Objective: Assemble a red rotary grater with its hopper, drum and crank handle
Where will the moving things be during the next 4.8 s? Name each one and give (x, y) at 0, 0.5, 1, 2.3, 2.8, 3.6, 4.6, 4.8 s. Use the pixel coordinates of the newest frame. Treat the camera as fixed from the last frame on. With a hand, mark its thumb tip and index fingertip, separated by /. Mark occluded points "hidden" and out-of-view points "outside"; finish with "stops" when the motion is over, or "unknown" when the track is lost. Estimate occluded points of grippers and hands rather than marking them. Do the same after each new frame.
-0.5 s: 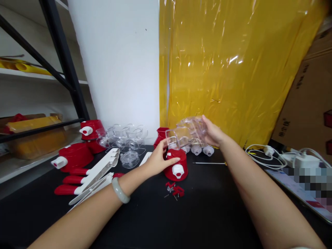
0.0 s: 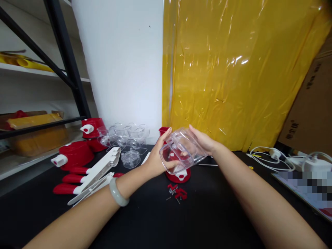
clear plastic hopper: (182, 151) (176, 154) (168, 135) (176, 137) (179, 140) stops
left hand: (181, 163)/(170, 129) (183, 173)/(168, 130) (176, 146)/(162, 130) (184, 160)/(168, 137) (186, 165)/(170, 139) (184, 161)/(172, 138) (183, 161)/(169, 141) (183, 161)/(170, 141)
right hand: (187, 127)/(175, 136) (179, 130)/(167, 143) (183, 129)/(179, 128) (186, 120)/(178, 125) (175, 131)/(183, 116) (179, 128)/(186, 114) (183, 128)/(185, 113) (184, 128)/(185, 114)

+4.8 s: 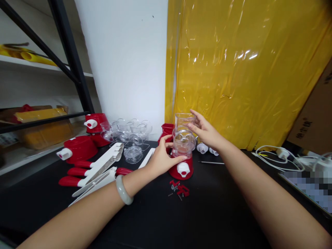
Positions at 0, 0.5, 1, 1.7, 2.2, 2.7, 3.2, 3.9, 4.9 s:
clear plastic hopper: (184, 136) (183, 136) (183, 136) (185, 135) (185, 136) (185, 135) (186, 136) (202, 128) hidden
left hand: (186, 158)/(173, 137) (185, 158)/(172, 136) (185, 158)/(171, 136) (187, 160)/(175, 138) (190, 163)/(176, 140) (189, 159)/(176, 148) (189, 162)/(176, 144) (185, 165)/(181, 142) unknown
right hand: (187, 124)/(189, 109) (184, 126)/(188, 111) (185, 125)/(188, 108) (186, 128)/(190, 113) (183, 128)/(192, 113) (184, 128)/(194, 109) (185, 126)/(193, 112) (207, 112)/(206, 111) (183, 125)/(180, 130)

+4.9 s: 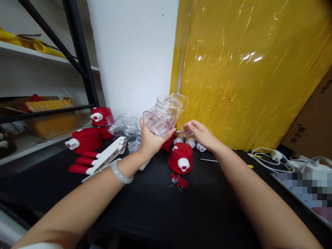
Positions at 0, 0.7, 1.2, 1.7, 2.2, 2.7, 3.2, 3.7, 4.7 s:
clear plastic hopper: hidden (170, 118) (171, 120) (170, 119) (203, 146) (202, 159) (203, 162) stops
black and yellow screwdriver: (214, 161) (214, 161) (214, 161) (214, 161) (214, 161) (214, 161) (214, 161) (214, 161) (230, 161)
small metal screw: hidden hidden hidden hidden (237, 112) (212, 140) (211, 143) (211, 144) hidden
right hand: (186, 123)/(183, 128) (177, 154)/(176, 153) (177, 151)/(178, 152) unknown

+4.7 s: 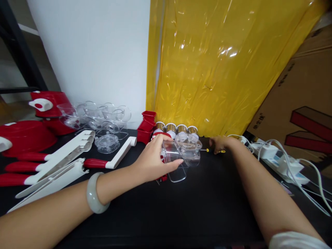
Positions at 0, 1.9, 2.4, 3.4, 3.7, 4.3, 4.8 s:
clear plastic hopper: (181, 155) (192, 151) (142, 151) (131, 155) stops
black and yellow screwdriver: (206, 150) (259, 107) (228, 116) (190, 132) (189, 133) (187, 136) (187, 136)
left hand: (180, 161)/(172, 142) (199, 169)/(188, 133) (148, 155)/(161, 126) (140, 153)/(150, 131) (142, 158)/(153, 133) (141, 161)/(154, 135) (141, 161)/(153, 135)
right hand: (216, 154)/(210, 147) (315, 84)/(297, 92) (260, 93)/(251, 103) (210, 112)/(208, 122) (208, 111)/(207, 123) (209, 114)/(205, 118) (209, 116)/(201, 121)

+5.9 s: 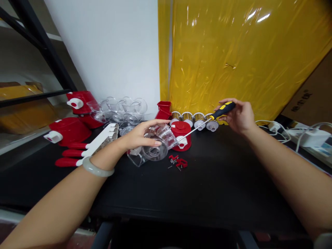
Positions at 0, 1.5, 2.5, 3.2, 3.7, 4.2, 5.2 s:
right hand: (234, 98)/(224, 102) (226, 99)/(224, 104) (225, 101)/(222, 101) (232, 98)/(222, 101) (230, 97)/(223, 102) (228, 102)/(227, 102) (234, 109)/(232, 112)

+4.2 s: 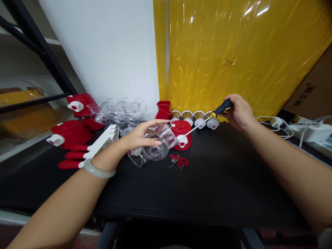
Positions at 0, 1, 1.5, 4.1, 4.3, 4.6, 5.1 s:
clear plastic hopper: (153, 144) (153, 144) (152, 144) (145, 128) (155, 119) (173, 121) (173, 116)
black and yellow screwdriver: hidden (234, 130) (231, 136) stops
right hand: (228, 99)/(227, 100) (234, 107)/(233, 109) unknown

